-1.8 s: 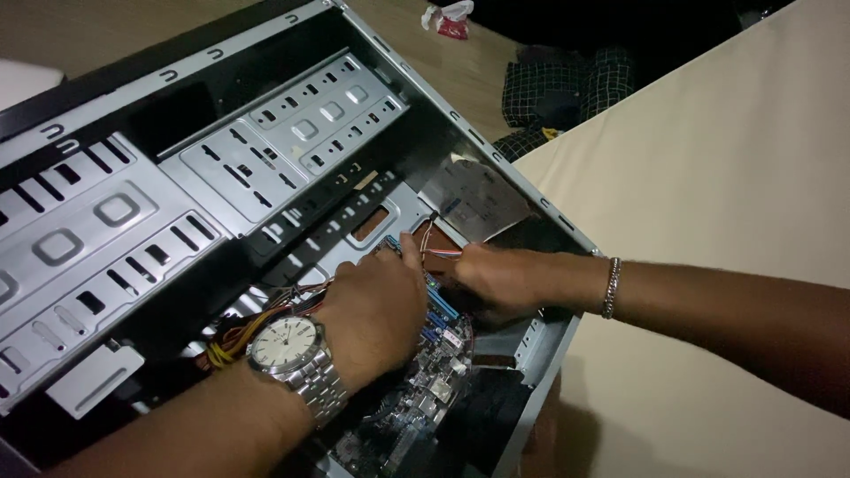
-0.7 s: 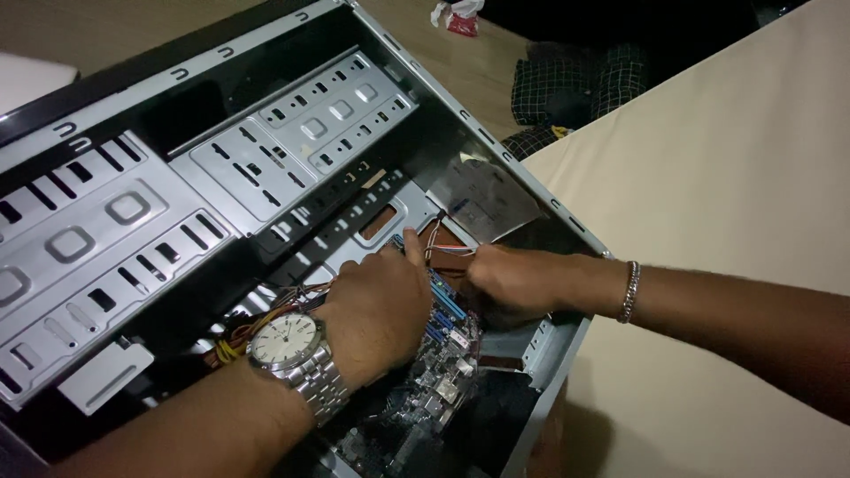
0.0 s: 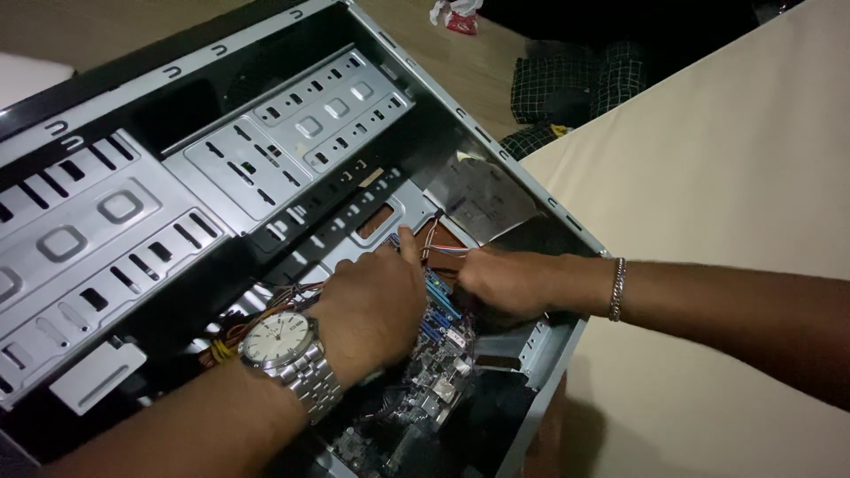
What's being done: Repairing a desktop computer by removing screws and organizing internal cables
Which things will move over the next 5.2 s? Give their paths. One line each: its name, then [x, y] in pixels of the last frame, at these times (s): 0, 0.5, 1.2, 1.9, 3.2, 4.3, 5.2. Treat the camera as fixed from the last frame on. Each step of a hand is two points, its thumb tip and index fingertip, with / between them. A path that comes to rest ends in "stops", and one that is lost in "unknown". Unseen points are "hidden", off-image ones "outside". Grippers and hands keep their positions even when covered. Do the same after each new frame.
thin multicolored wire bundle: [445, 250] [428, 247] [429, 193] [422, 209] [412, 221] [421, 211] [420, 220]
left hand: [399, 290]/[401, 223] [385, 282]/[382, 254] [412, 259]/[407, 251] [360, 244]/[341, 236] [350, 243]/[338, 236] [359, 221]/[351, 236] [364, 221]/[358, 237]
right hand: [478, 305]/[489, 314] [455, 285]/[462, 287] [427, 129]/[415, 114] [488, 240]/[480, 241] [489, 277]/[463, 280] [481, 255]/[472, 262] [471, 275]/[474, 261]

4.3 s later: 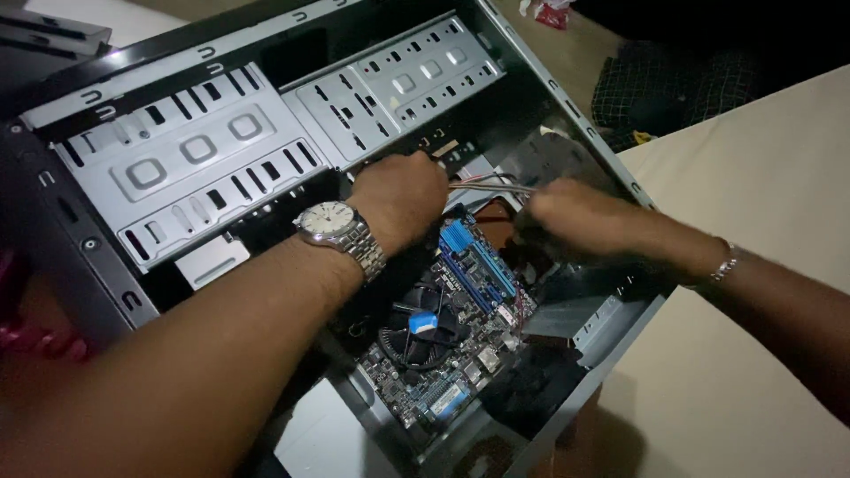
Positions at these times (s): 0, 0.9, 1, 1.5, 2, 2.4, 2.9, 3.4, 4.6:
thin multicolored wire bundle: [486, 185] [485, 196] [485, 197] [483, 197] [478, 197] [456, 199] [444, 196] [446, 198] [461, 181]
left hand: [428, 186]/[419, 200] [433, 186]/[424, 201] [437, 189]/[424, 203] [445, 183]/[433, 198] [438, 192]/[428, 201] [430, 203]/[413, 211] [427, 206]/[406, 207] [430, 210]/[409, 208] [429, 198]/[409, 187]
right hand: [538, 233]/[527, 240] [522, 258]/[527, 245] [519, 248]/[527, 239] [524, 257]/[527, 247] [504, 234]/[517, 238] [494, 237]/[502, 224] [495, 244]/[498, 235] [496, 246]/[502, 236] [584, 261]/[569, 244]

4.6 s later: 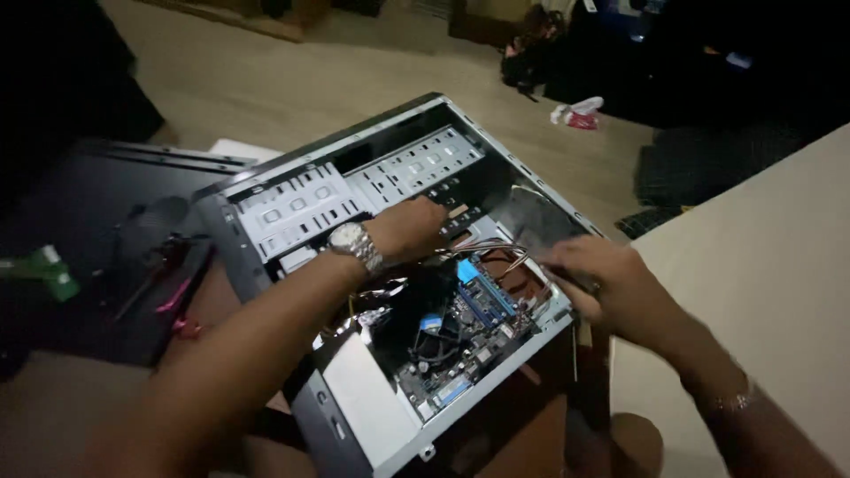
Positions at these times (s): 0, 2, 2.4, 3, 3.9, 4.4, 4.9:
thin multicolored wire bundle: [489, 247] [492, 226] stops
bunch of red and black SATA cables: [173, 292] [173, 292] [122, 212] [42, 184] hidden [390, 224] [305, 220]
left hand: [442, 240]/[430, 236] [140, 233]/[118, 225] [164, 217]/[145, 214] [97, 184]/[83, 171] [140, 190]/[129, 139] [392, 203]/[391, 202] [327, 239]/[320, 239]

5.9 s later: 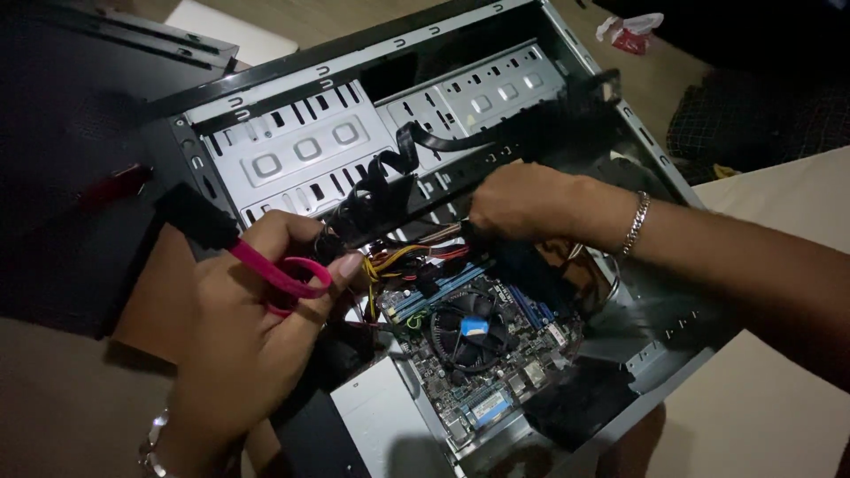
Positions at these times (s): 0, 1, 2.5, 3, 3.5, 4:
thin multicolored wire bundle: [458, 228] [453, 233] [510, 207] stops
bunch of red and black SATA cables: [313, 258] [315, 252] [306, 266] [307, 273] [307, 271] [301, 276]
left hand: [356, 268]/[333, 249] [346, 266]/[326, 242] [328, 277]/[319, 251] [335, 279]/[328, 261] [329, 279]/[313, 261] [329, 281]/[311, 257]
right hand: [497, 215]/[508, 218] [490, 219]/[499, 224] [509, 232]/[514, 239] [507, 232]/[511, 241] [507, 235]/[524, 235] [525, 218]/[523, 221]

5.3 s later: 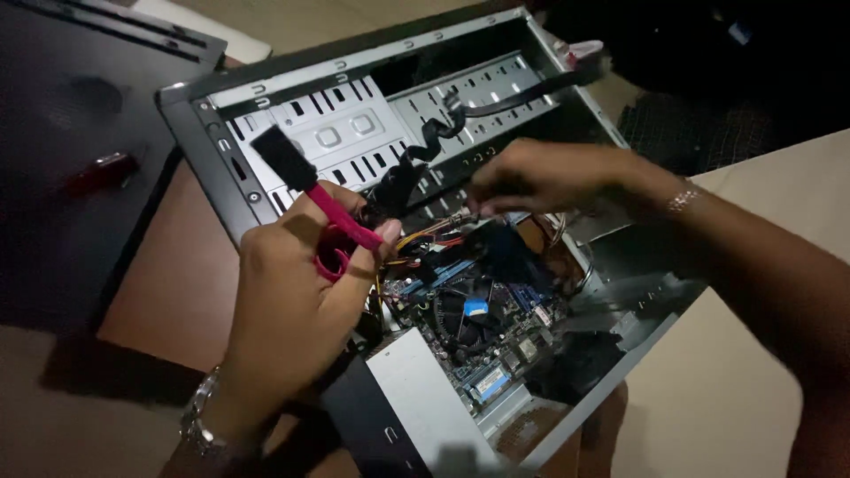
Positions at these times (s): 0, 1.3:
thin multicolored wire bundle: [467, 215] [517, 168]
bunch of red and black SATA cables: [359, 231] [540, 55]
left hand: [392, 232]/[372, 234] [593, 91]/[566, 86]
right hand: [511, 206]/[479, 210] [553, 173]/[537, 155]

